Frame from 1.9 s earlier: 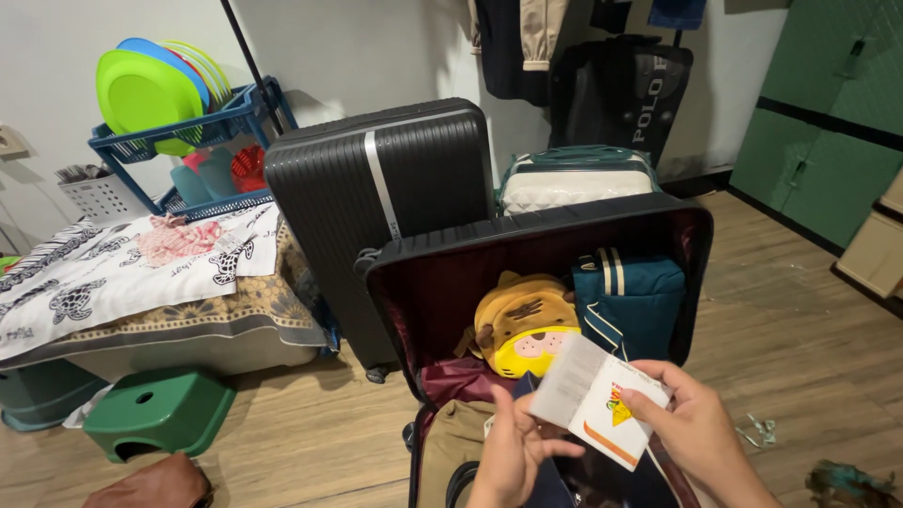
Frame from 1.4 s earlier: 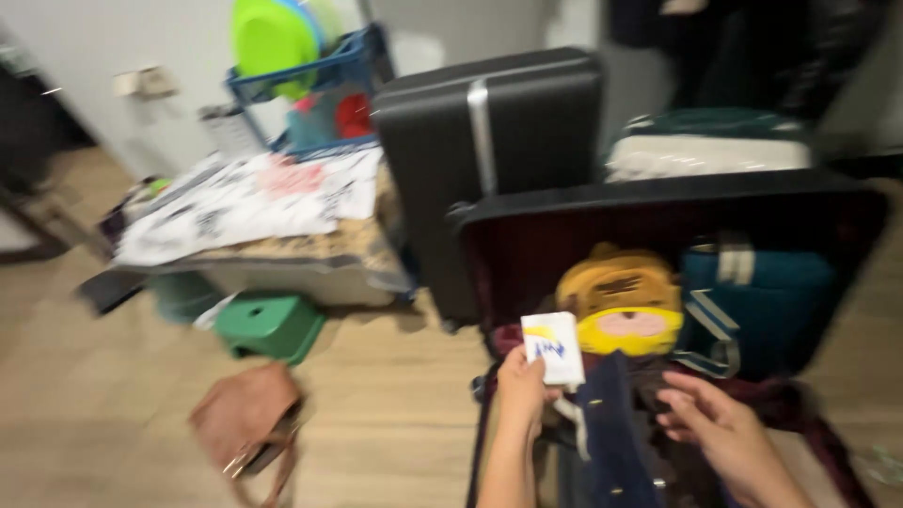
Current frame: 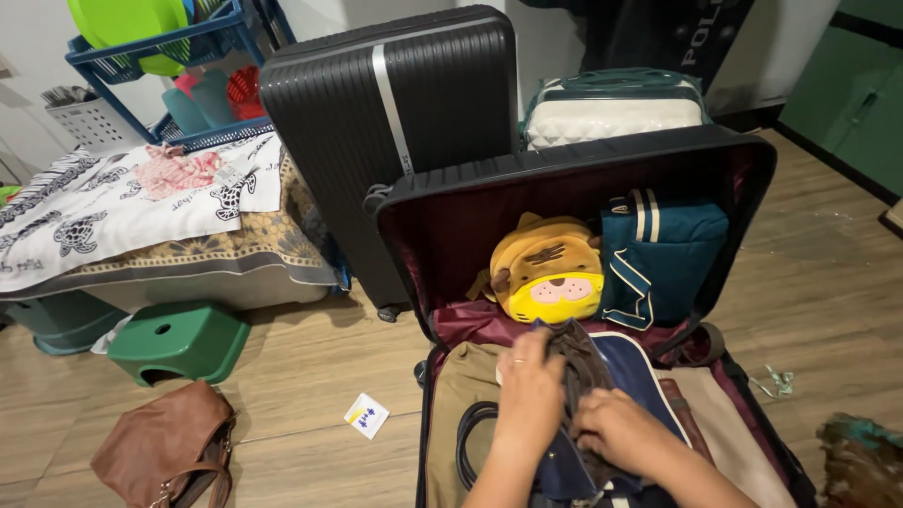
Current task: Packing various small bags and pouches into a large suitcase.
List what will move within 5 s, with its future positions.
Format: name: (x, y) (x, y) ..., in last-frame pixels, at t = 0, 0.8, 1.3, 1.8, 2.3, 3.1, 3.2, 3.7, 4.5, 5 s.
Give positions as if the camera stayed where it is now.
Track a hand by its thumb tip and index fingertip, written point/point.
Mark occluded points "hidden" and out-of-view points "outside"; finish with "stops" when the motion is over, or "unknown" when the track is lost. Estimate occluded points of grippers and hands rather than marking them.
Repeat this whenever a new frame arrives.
left hand: (560, 390)/(561, 363) (567, 419)/(559, 414) (572, 411)/(562, 409) (586, 423)/(583, 415) (573, 396)/(568, 385) (553, 387)/(542, 324) (563, 379)/(530, 326) (571, 401)/(531, 347) (568, 402)/(535, 350) (619, 408)/(583, 363)
right hand: (585, 447)/(573, 432) (592, 435)/(580, 430) (592, 425)/(592, 418) (589, 457)/(597, 424) (596, 463)/(605, 447) (589, 452)/(569, 435) (574, 416)/(570, 397) (664, 403)/(657, 408) (595, 435)/(582, 370) (655, 389)/(643, 369)

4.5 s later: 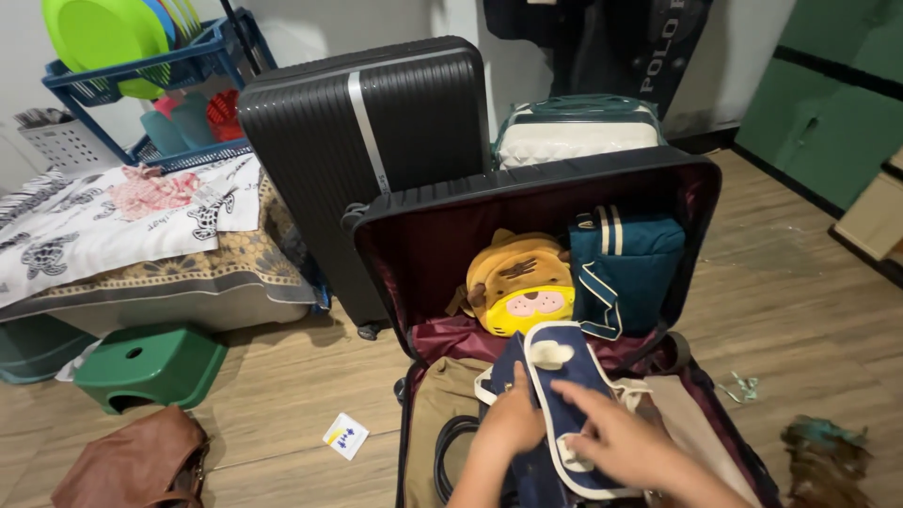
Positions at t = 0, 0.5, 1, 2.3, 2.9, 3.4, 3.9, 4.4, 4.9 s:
navy satchel with cream trim: (562, 412) (572, 412) (580, 409) (594, 428) (594, 425) (594, 426) (573, 408) (511, 372) (521, 370)
left hand: (542, 412)/(510, 363) (589, 415)/(555, 374) (618, 459)/(594, 411) (594, 417)/(576, 413) (594, 414)/(579, 410) (595, 412)/(578, 410) (555, 387)/(542, 389) (538, 380)/(487, 358) (529, 391)/(509, 367)
right hand: (565, 441)/(553, 378) (623, 396)/(612, 377) (612, 427)/(599, 403) (602, 377)/(601, 367) (599, 384)/(593, 369) (595, 382)/(591, 371) (600, 376)/(600, 356) (557, 404)/(560, 386) (553, 396)/(549, 382)

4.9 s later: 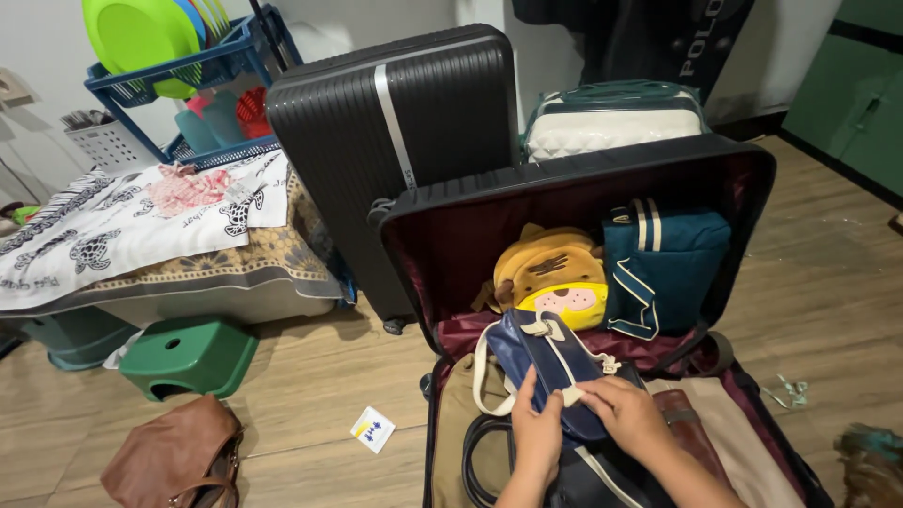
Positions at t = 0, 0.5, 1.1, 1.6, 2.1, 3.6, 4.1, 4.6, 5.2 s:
navy satchel with cream trim: (550, 370) (548, 376) (548, 374) (547, 372) (558, 314) (589, 458) (605, 461) (605, 453) (610, 442)
left hand: (558, 392)/(537, 366) (552, 382)/(539, 359) (551, 381)/(538, 358) (550, 381)/(537, 356) (493, 358)/(485, 318) (494, 375)/(503, 381) (373, 358)/(375, 356) (361, 347)/(367, 354) (333, 344)/(339, 358)
right hand: (583, 398)/(580, 384) (585, 397)/(575, 382) (589, 397)/(579, 385) (588, 399)/(580, 388) (622, 407)/(614, 444) (614, 478)/(572, 437) (870, 325)/(848, 294) (860, 302)/(855, 298) outside

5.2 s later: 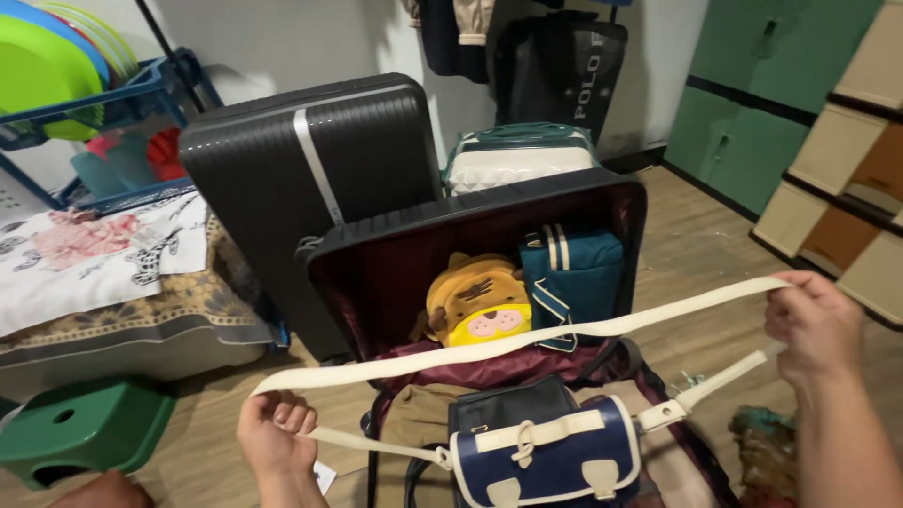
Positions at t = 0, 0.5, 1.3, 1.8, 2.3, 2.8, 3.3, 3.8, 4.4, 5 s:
navy satchel with cream trim: (545, 454) (536, 502) (534, 499) (531, 492) (527, 482) (531, 484) (543, 490) (556, 485) (580, 484) (536, 465)
left hand: (263, 392)/(270, 406) (323, 307)/(362, 325) (221, 379)/(245, 386) (199, 401)/(231, 411) (264, 375)/(239, 341) (395, 357)/(368, 311) (517, 368)/(519, 360) (567, 408)/(563, 394) (541, 486)/(550, 441) (542, 492)/(518, 399)
right hand: (780, 289)/(775, 289) (642, 294)/(626, 322) (712, 297)/(712, 309) (722, 294)/(716, 314) (780, 295)/(768, 293) (763, 325)/(735, 303) (612, 337)/(579, 342) (606, 333)/(608, 332) (596, 338)/(598, 340) (532, 457)/(529, 448)

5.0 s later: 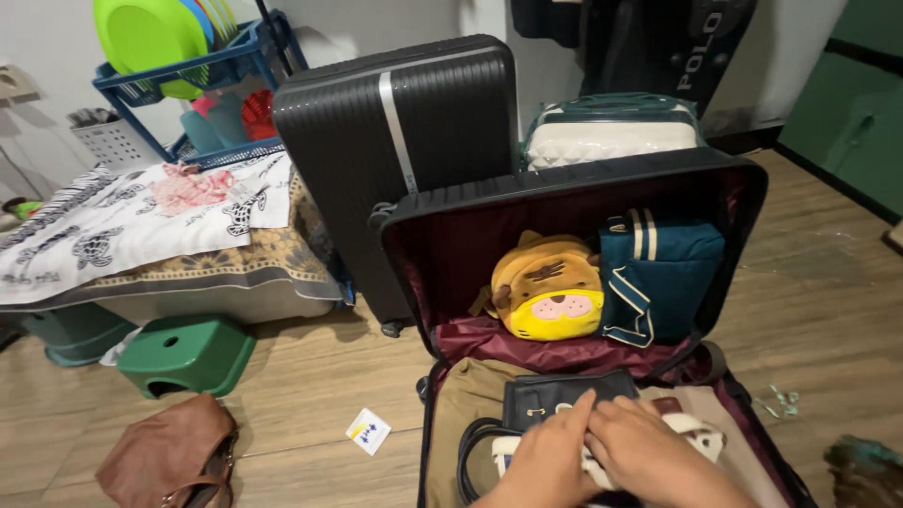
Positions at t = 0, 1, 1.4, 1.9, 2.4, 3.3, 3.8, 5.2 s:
navy satchel with cream trim: (607, 454) (525, 309) (464, 276) (462, 275) (467, 280) (471, 275) (471, 275) hidden
maroon suitcase divider flap: (550, 354) (550, 354) (550, 354) (550, 354) (550, 354) (471, 293) (534, 297) (573, 233)
left hand: (600, 479)/(583, 383) (479, 335)/(401, 293) (475, 370)/(436, 330) (484, 402)/(456, 363) (465, 361)/(444, 356) (470, 349)/(452, 334) (490, 298)/(481, 293) (493, 229)/(462, 204)
right hand: (591, 442)/(588, 432) (562, 326)/(585, 316) (488, 292)/(507, 289) (490, 290)/(507, 290) (493, 295)/(525, 299) (523, 321)/(532, 324) (644, 343)/(659, 342) (666, 181)/(662, 188)

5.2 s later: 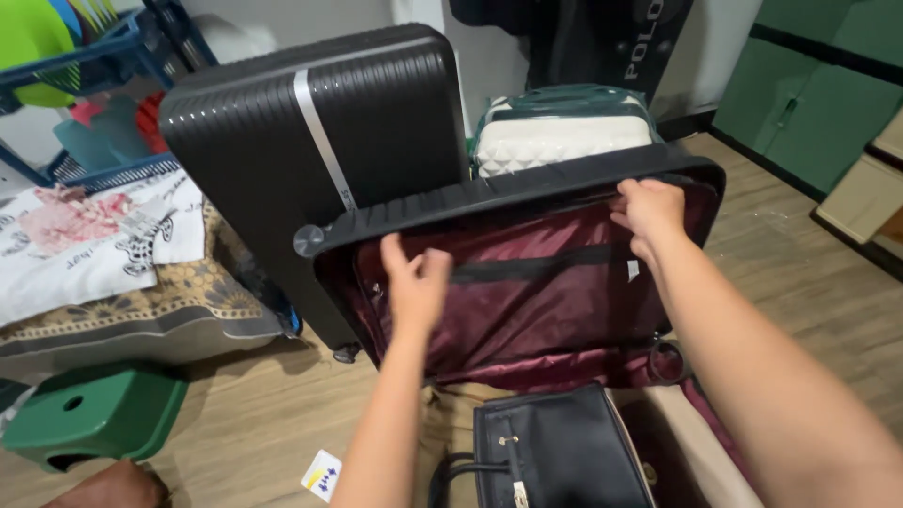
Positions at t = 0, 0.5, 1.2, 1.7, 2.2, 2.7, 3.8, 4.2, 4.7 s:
maroon suitcase divider flap: (519, 294) (518, 289) (511, 297) (511, 297) (513, 289) (530, 298) (534, 303) (539, 302) (541, 298)
left hand: (434, 254)/(396, 226) (511, 232)/(513, 223) (503, 213)/(500, 201) (507, 211)/(499, 206) (506, 210)/(497, 208) (462, 347)/(455, 334) (397, 387)/(394, 391) (390, 390)/(399, 389) (342, 284)/(356, 284)
right hand: (621, 183)/(617, 191) (614, 208)/(606, 215) (640, 335)/(645, 323) (649, 340)/(641, 338) (582, 238)/(590, 217) (524, 219)/(523, 207) (525, 219)/(524, 211) (525, 221)/(526, 212) (530, 218)/(528, 205)

